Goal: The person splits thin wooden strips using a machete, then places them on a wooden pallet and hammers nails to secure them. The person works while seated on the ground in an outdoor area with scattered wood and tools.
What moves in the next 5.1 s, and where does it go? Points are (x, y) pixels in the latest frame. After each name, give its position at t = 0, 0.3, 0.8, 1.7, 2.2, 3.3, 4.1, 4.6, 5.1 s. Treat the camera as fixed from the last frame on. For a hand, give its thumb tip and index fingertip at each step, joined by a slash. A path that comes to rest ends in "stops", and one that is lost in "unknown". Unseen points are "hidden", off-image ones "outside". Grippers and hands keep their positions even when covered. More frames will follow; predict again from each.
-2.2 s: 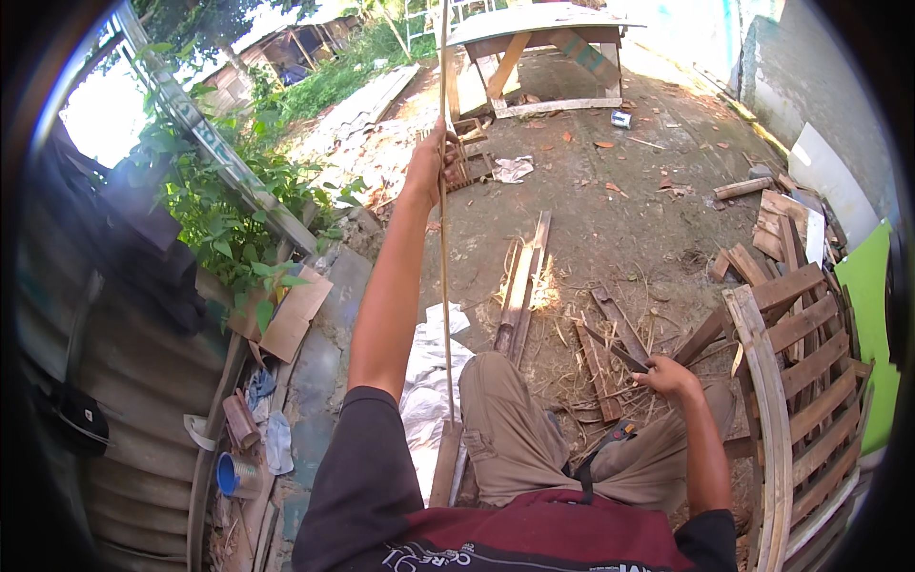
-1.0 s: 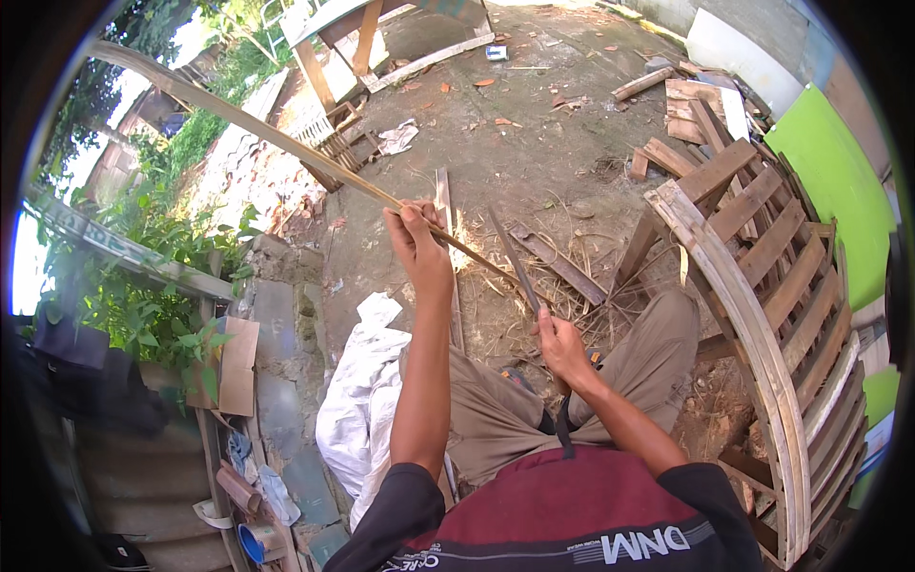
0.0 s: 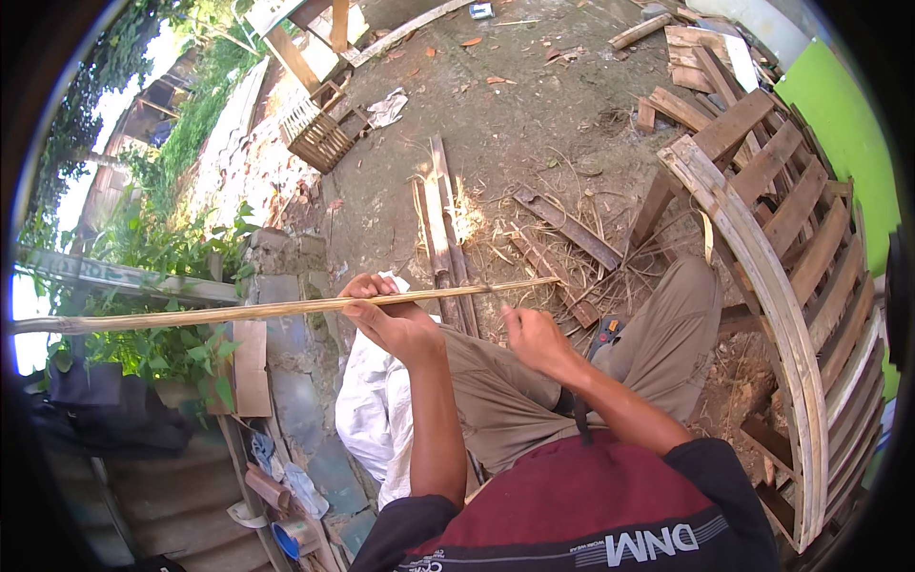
long thin bamboo strip: (315, 306) (310, 317) (319, 338) (315, 310) (350, 300) (521, 288) (809, 385) (828, 377) (827, 365)
machete: (489, 290) (455, 293) (486, 309) (557, 270) (575, 264) stops
left hand: (344, 307)/(370, 296) (333, 315)/(360, 304) (330, 335)/(351, 321) (242, 318)/(264, 307) (241, 301)/(260, 285) (290, 165)/(308, 167) (739, 176)/(754, 181) (765, 209)/(757, 201) (808, 316)/(820, 310)
right hand: (494, 313)/(504, 328) (481, 328)/(493, 338) (507, 323)/(521, 336) (564, 304)/(582, 294) (521, 312)/(528, 280) (731, 382)/(736, 379) (798, 468)/(819, 457) (828, 470)/(837, 464) (830, 491)/(830, 493)

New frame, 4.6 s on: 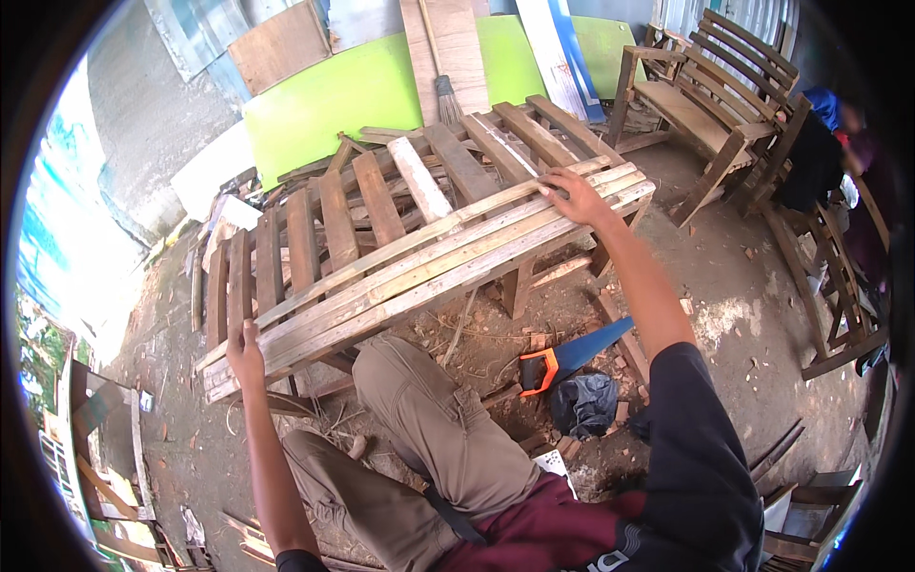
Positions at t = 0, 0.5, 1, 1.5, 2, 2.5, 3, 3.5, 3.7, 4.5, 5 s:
long thin bamboo strip: (415, 239) (409, 237) (381, 254) (427, 229) (430, 258) (431, 260) (386, 221) (425, 240) (417, 243) (427, 243) (433, 237)
left hand: (255, 318)/(257, 318) (355, 271)/(354, 253) (355, 261)/(354, 259) (318, 265)/(318, 261) (288, 296)/(290, 292) (293, 295)/(294, 292) (322, 267)/(320, 260) (371, 272)/(367, 259) (369, 273)/(364, 258) (375, 271)/(366, 264) (392, 265)/(383, 251)
right hand: (548, 194)/(546, 179) (581, 175)/(584, 173) (597, 175)/(606, 172) (632, 163)/(657, 175) (699, 198)/(697, 207) (637, 202)/(633, 203) (622, 213)/(648, 206) (527, 211)/(531, 185) (508, 213)/(507, 194) (509, 202)/(515, 194) (518, 197)/(526, 191)

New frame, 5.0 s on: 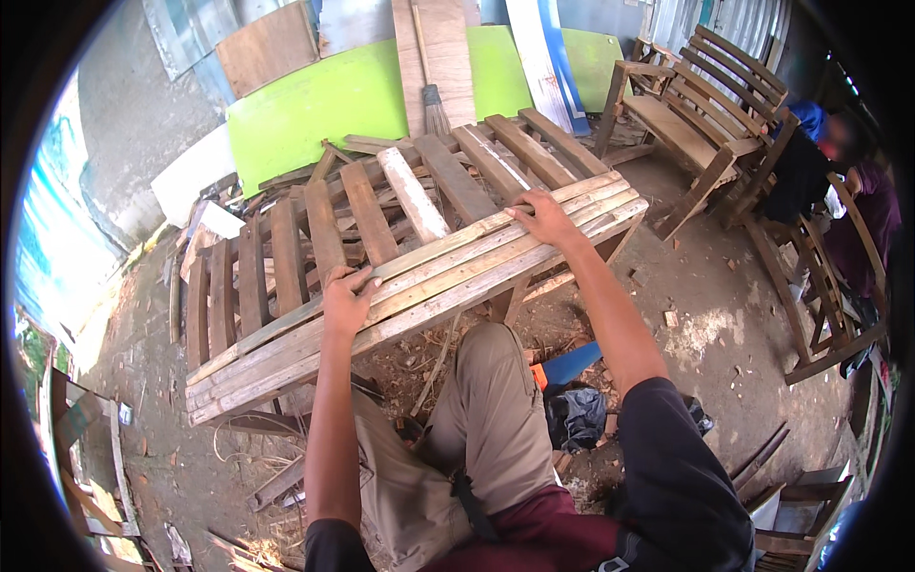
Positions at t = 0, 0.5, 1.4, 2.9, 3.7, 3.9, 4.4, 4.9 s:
long thin bamboo strip: (419, 255) (404, 266) (364, 284) (364, 283) (306, 200) (265, 119) (289, 219) (330, 271)
left hand: (376, 284)/(367, 269) (387, 286)/(372, 271) (337, 289)/(316, 275) (314, 307)/(294, 308) (283, 239)/(269, 254) (260, 178)/(271, 203) (316, 245)/(328, 252) (272, 314)/(244, 297)
right hand: (507, 213)/(515, 207) (516, 197)/(523, 206) (499, 227)/(500, 212) (499, 226)/(500, 212) (480, 227)/(493, 208) (369, 243)/(386, 217) (423, 252)/(448, 243) (511, 198)/(531, 201)

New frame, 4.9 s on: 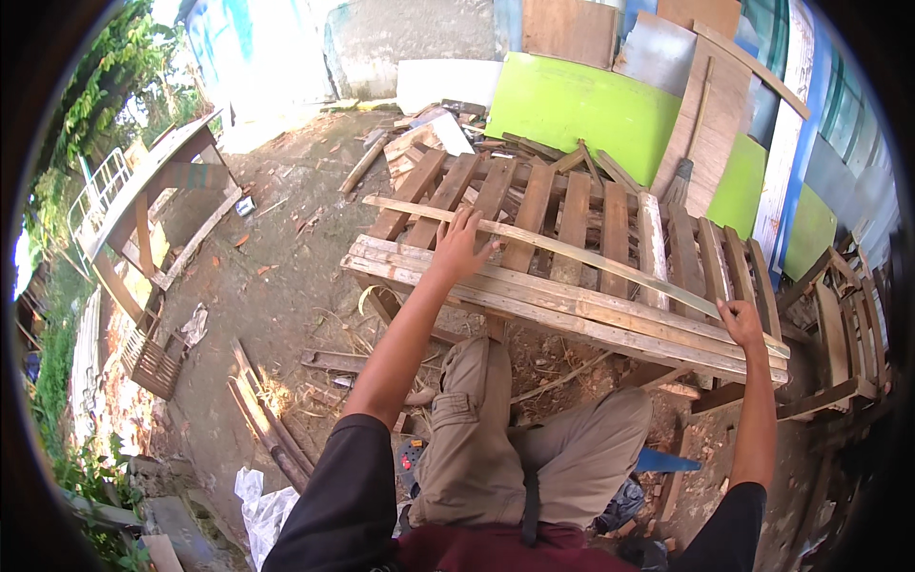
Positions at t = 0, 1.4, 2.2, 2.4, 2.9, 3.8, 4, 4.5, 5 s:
long thin bamboo strip: (565, 250) (613, 285) (584, 282) (587, 285) (586, 284) (566, 278) (566, 270) stops
left hand: (491, 242)/(477, 211) (505, 261)/(502, 248) (521, 271)/(505, 255) (540, 286)/(518, 256) (565, 294)/(550, 265) (564, 284)/(553, 258) (564, 279)/(561, 259) (570, 283)/(554, 261) (568, 286)/(559, 266)
right hand: (717, 302)/(725, 315) (694, 302)/(701, 307) (597, 312)/(625, 282) (579, 317)/(614, 281) (590, 309)/(619, 284) (606, 298)/(618, 280) (609, 290)/(618, 275) (604, 287)/(608, 272) (607, 293)/(609, 279)

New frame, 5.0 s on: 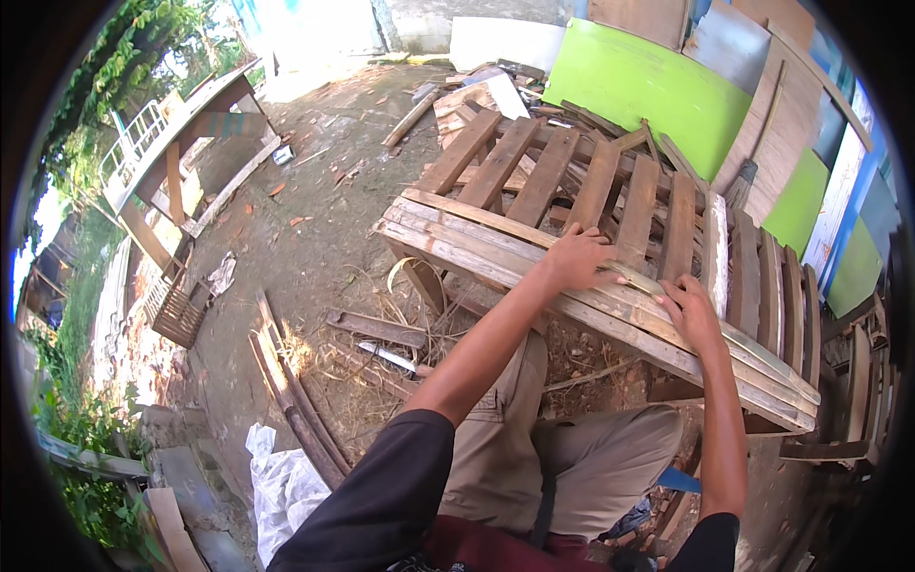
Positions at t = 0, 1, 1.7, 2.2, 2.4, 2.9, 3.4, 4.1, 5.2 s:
long thin bamboo strip: (618, 267) (619, 281) (633, 284) (638, 279) (635, 279) (625, 276) (621, 274) (630, 273) (638, 276)
left hand: (623, 285)/(614, 259) (607, 275)/(604, 257) (600, 270)/(597, 252) (603, 267)/(600, 248) (605, 269)/(601, 252) (617, 289)/(603, 251) (623, 308)/(605, 254) (623, 297)/(602, 248) (611, 286)/(595, 245)
right hand: (662, 300)/(666, 284) (660, 304)/(669, 291) (686, 316)/(690, 304) (686, 311)/(692, 299) (685, 311)/(691, 298) (687, 316)/(698, 302) (675, 327)/(701, 303) (659, 325)/(697, 296) (647, 311)/(679, 290)

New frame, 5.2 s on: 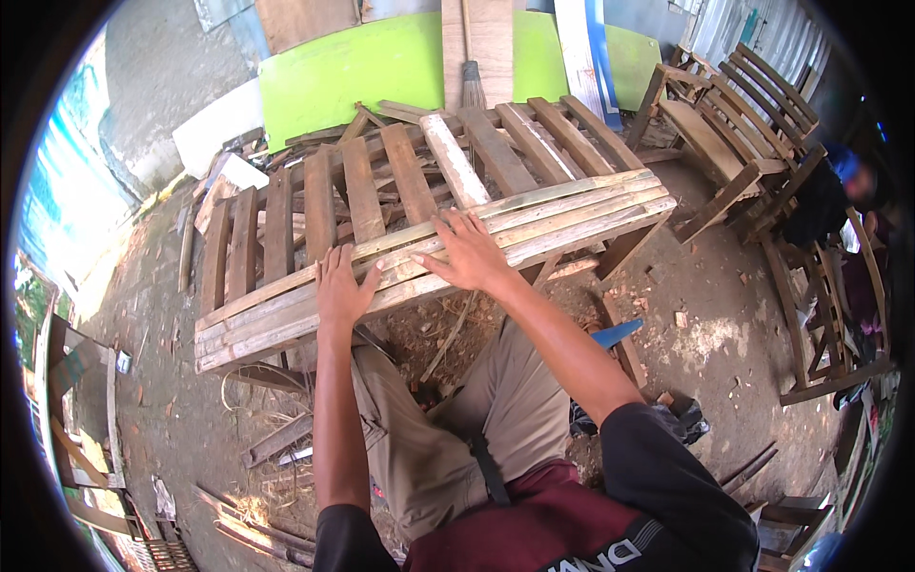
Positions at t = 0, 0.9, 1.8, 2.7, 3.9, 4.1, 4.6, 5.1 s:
long thin bamboo strip: (422, 230) (401, 234) (401, 230) (387, 201) stops
left hand: (379, 265)/(345, 245) (377, 263)/(346, 244) (365, 264)/(338, 246) (268, 401)/(273, 385) (554, 427)/(556, 419) (589, 407)/(589, 399) (573, 413)/(572, 406) (569, 415)/(567, 410)
right hand: (418, 257)/(439, 216) (427, 248)/(441, 214) (426, 248)/(437, 214) (323, 352)/(317, 324) (586, 372)/(588, 378) (583, 426)/(583, 427) (576, 428)/(580, 419) (571, 428)/(569, 417)

